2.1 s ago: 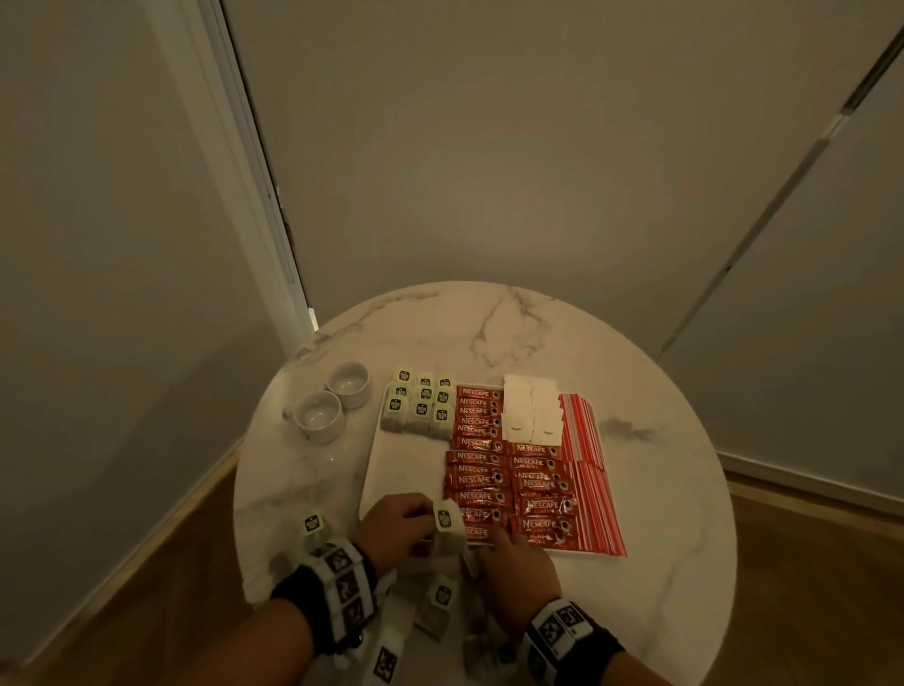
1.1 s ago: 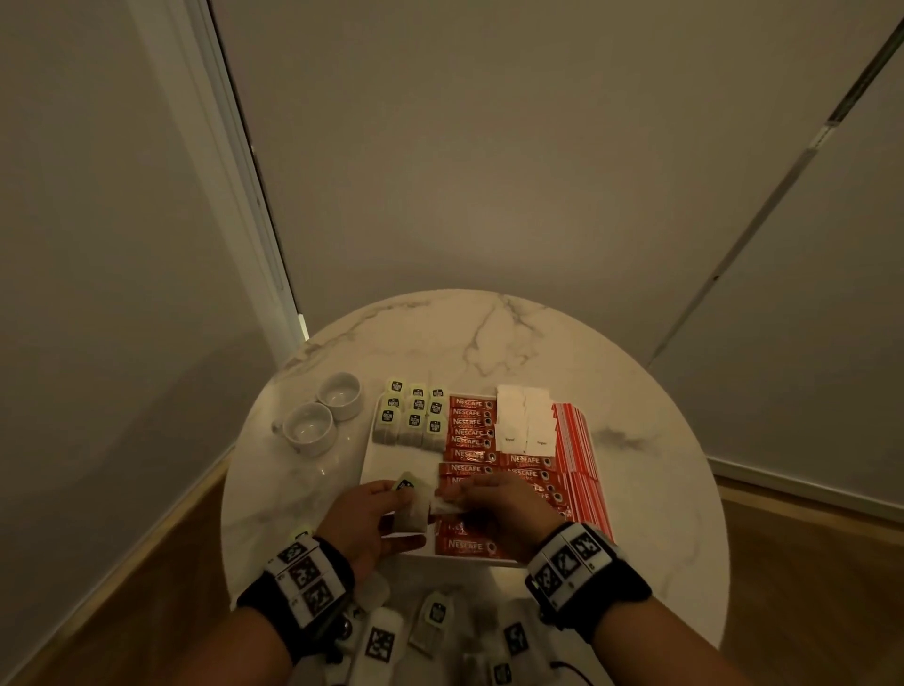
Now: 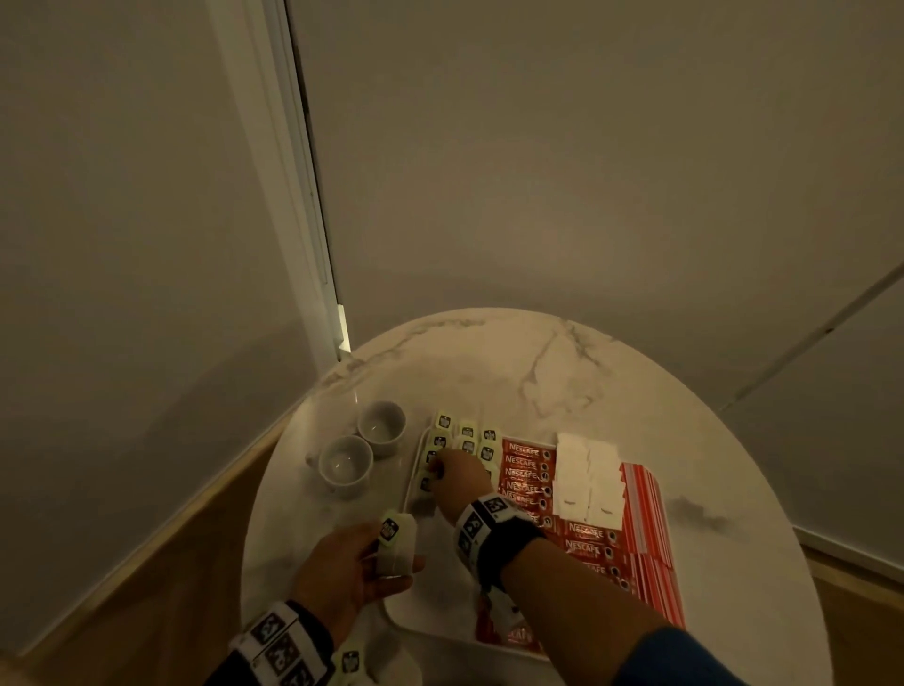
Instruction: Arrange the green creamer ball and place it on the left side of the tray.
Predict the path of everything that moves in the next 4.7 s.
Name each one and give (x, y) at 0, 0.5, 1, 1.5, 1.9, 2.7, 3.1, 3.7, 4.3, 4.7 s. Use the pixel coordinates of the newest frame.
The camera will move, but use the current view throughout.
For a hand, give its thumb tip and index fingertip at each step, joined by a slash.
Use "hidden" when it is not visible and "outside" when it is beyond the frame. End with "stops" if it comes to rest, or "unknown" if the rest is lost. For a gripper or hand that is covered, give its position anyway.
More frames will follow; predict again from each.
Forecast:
green-tagged tea bag: (394, 543) (410, 516) (438, 517) (457, 527) (455, 501) (455, 490) stops
left hand: (382, 523)/(404, 529) (404, 506)/(416, 507) (427, 501)/(444, 500) (459, 540)/(447, 510) (438, 535)/(444, 513) (433, 527)/(444, 485) (441, 536)/(446, 489) (440, 534)/(444, 488) (442, 529)/(443, 486) (443, 545)/(454, 526)
right hand: (441, 473)/(433, 470) (437, 457)/(440, 467) (453, 495)/(450, 498) (466, 511)/(468, 511) (465, 483)/(463, 483) (474, 467)/(470, 465) (451, 489)/(459, 483) (455, 490)/(460, 494) (454, 491)/(459, 492) (471, 536)/(478, 535)

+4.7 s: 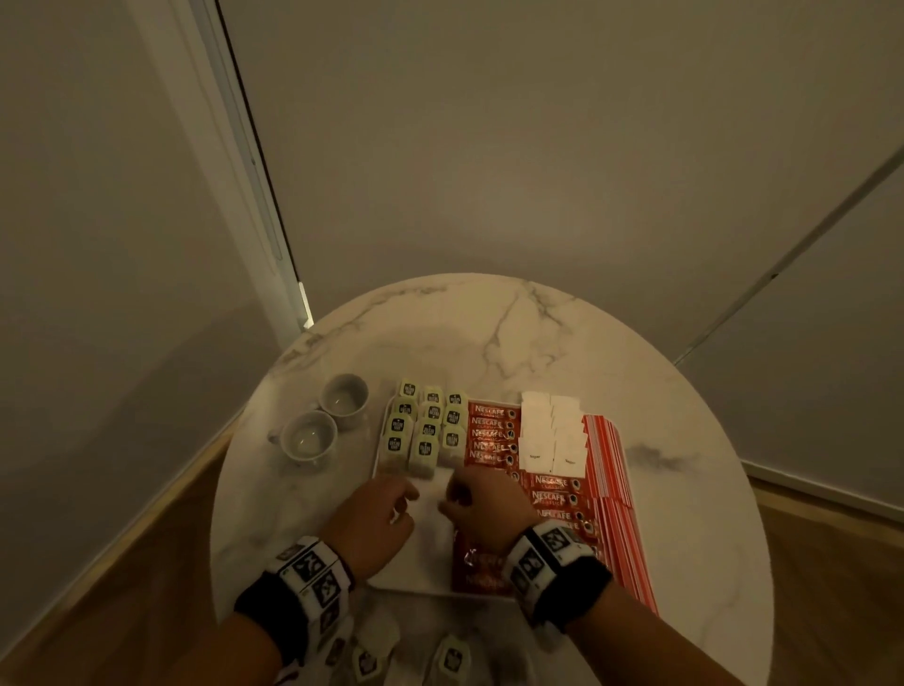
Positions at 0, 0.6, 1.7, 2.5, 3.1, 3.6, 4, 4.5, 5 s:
green-tagged tea bag: (451, 662) hidden (433, 560) (477, 598) (443, 541) (460, 545) (465, 563) (468, 594) (470, 595)
green-tagged tea bag: hidden (511, 682) (529, 668) (484, 567) (462, 502) (465, 496) (460, 510) stops
left hand: (411, 509)/(421, 490) (446, 670)/(468, 628) (438, 544)/(449, 547) (481, 593)/(490, 587) (443, 531)/(453, 537) (456, 538)/(466, 538) (460, 556)/(475, 562) (474, 594)/(484, 583) (469, 582)/(487, 598)
right hand: (438, 498)/(445, 497) outside/(515, 639) (538, 641)/(531, 645) (495, 539)/(491, 551) (473, 484)/(469, 492) (477, 475)/(472, 484) (478, 497)/(473, 508) (485, 504)/(470, 489) (474, 499)/(463, 477)

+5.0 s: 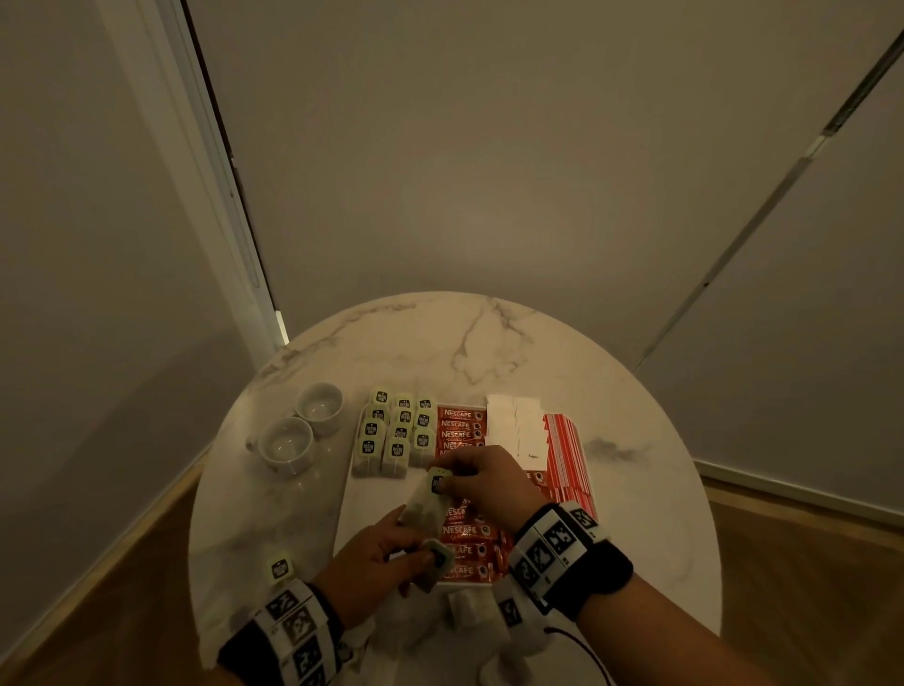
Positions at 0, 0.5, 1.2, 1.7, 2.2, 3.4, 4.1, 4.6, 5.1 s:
green-tagged tea bag: (435, 562) (415, 534) (383, 548) (385, 543) (397, 527) (418, 526) (415, 527) (404, 488) (388, 478)
green-tagged tea bag: (432, 494) (421, 487) (424, 470) (422, 461) (419, 449) stops
green-tagged tea bag: hidden (402, 502) (382, 523) (383, 518) (396, 504) (425, 488) stops
left hand: (435, 553)/(450, 561) (414, 522)/(427, 527) (387, 541)/(392, 542) (383, 535)/(392, 543) (397, 524)/(400, 543) (417, 518)/(420, 534) (420, 520)/(416, 536) (400, 480)/(412, 480) (382, 499)/(374, 489)
right hand: (438, 479)/(429, 462) (428, 473)/(420, 475) (429, 455)/(412, 454) (424, 443)/(414, 441) (424, 432)/(420, 430) (432, 456)/(424, 456) (433, 455)/(428, 454) (406, 456)/(408, 458) (399, 456)/(398, 457)

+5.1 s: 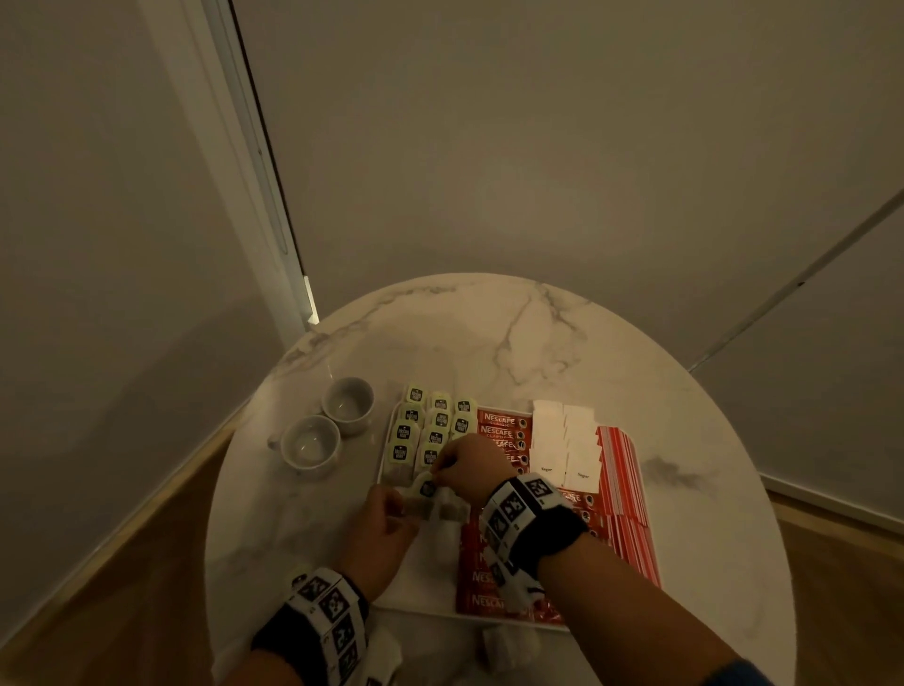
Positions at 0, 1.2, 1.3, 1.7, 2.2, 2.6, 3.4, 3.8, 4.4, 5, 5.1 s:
green-tagged tea bag: (510, 648) (510, 648) (510, 648) (493, 631) (469, 608) (403, 501) (400, 484) (399, 488) (395, 481) stops
green-tagged tea bag: hidden outside outside outside outside outside (493, 621) (481, 559) (462, 540) (447, 518) (425, 519)
left hand: (414, 519)/(406, 508) (484, 606)/(485, 584) (503, 657)/(503, 628) (502, 663)/(514, 638) (460, 597)/(488, 600) (399, 498)/(406, 488) (390, 503)/(400, 502) (389, 509)/(397, 501) (395, 519)/(412, 503) (408, 500)/(413, 486) (423, 521)/(423, 506)
right hand: (434, 469)/(432, 468) (534, 632)/(537, 640) (536, 677)/(548, 674) outside/(540, 678) outside outside (497, 601)/(478, 595) (487, 533)/(475, 541) (458, 519)/(450, 517) (447, 502)/(435, 504) (430, 504)/(420, 498)

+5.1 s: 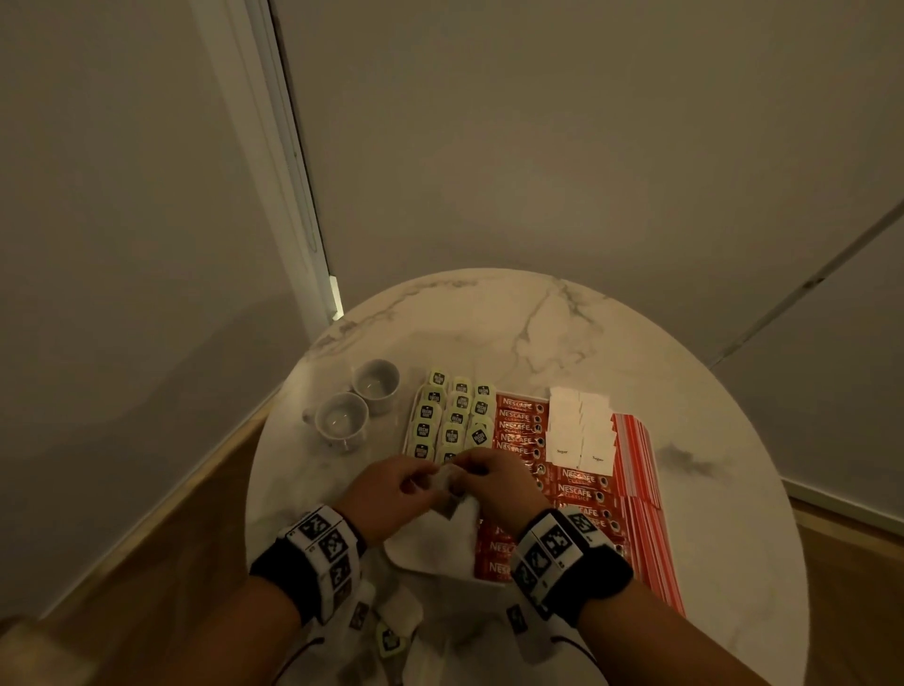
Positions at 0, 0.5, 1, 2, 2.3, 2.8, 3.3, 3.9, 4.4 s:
green-tagged tea bag: (446, 488) (420, 495) (412, 478) stops
green-tagged tea bag: hidden hidden hidden (333, 548) (337, 550) (356, 523) (400, 508) (407, 501) (462, 529)
green-tagged tea bag: hidden hidden hidden (388, 616) (386, 612) (429, 564) (442, 507) (446, 481) (444, 479)
left hand: (446, 486)/(445, 474) (414, 503)/(400, 495) (412, 520)/(413, 499) (333, 554)/(321, 509) (340, 555)/(325, 539) (353, 530)/(349, 505) (391, 508)/(397, 485) (400, 488)/(397, 467) (450, 518)/(460, 496)
right hand: (452, 472)/(443, 467) (429, 475)/(423, 475) (425, 453)/(420, 454) (399, 627)/(407, 592) (392, 626)/(402, 592) (421, 556)/(430, 544) (450, 492)/(446, 484) (454, 454)/(455, 446) (472, 507)/(469, 505)

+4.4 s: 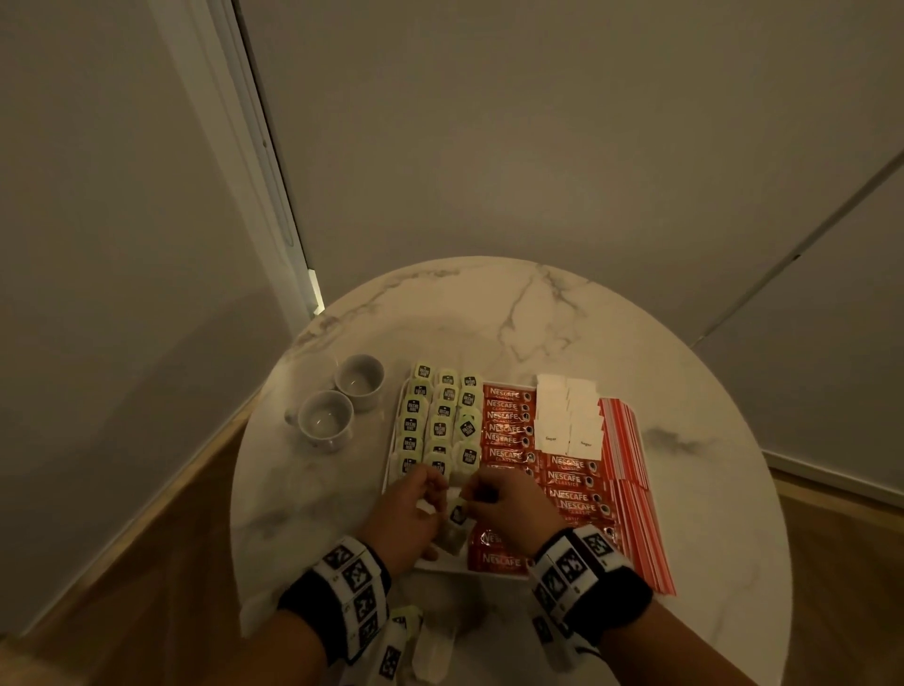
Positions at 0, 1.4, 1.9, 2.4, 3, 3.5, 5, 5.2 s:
green-tagged tea bag: (455, 522) (461, 481) (461, 481) (461, 481) (461, 481) hidden hidden hidden
green-tagged tea bag: (432, 653) (432, 653) hidden hidden (455, 614) (408, 510) (458, 492) (452, 513)
left hand: (442, 513)/(451, 490) (436, 518)/(446, 495) (437, 676)/(453, 617) (444, 668)/(458, 612) (453, 579)/(444, 568) (416, 538)/(421, 524) (435, 493)/(447, 491) (433, 487)/(452, 476)
right hand: (463, 500)/(460, 498) (470, 583)/(462, 569) (485, 646)/(468, 603) (484, 642)/(473, 615) (439, 572)/(448, 568) (415, 489)/(411, 486) (475, 488)/(463, 495) (471, 507)/(458, 509)

